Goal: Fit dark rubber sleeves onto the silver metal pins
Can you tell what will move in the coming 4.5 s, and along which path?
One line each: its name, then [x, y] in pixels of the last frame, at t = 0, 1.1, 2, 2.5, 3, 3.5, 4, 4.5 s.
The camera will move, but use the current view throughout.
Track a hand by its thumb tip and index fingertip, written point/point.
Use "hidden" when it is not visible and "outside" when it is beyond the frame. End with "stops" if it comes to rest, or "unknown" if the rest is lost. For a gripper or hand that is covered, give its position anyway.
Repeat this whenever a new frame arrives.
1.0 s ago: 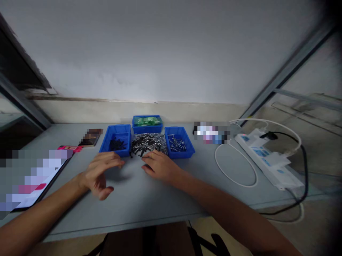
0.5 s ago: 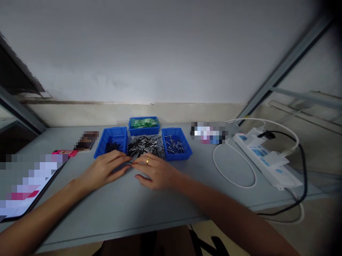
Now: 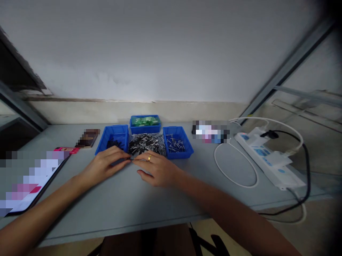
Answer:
silver metal pin: [132, 159] [133, 163] [136, 164] [137, 165] [139, 161] [136, 165] [131, 168] [137, 167]
dark rubber sleeve: [129, 159] [131, 162] [133, 164] [135, 164] [135, 161] [135, 164] [128, 168] [133, 166]
left hand: [127, 163]/[131, 158] [133, 166]/[132, 165] [137, 174]/[136, 173] [135, 166]/[135, 169] [133, 165]/[135, 166] [132, 162]/[136, 160] [134, 169]/[135, 170] [134, 168]/[136, 167]
right hand: [139, 172]/[132, 163] [142, 168]/[131, 161] [138, 172]/[136, 173] [140, 168]/[136, 168] [142, 163]/[139, 162] [139, 168]/[137, 166] [140, 172]/[131, 168] [140, 170]/[135, 168]

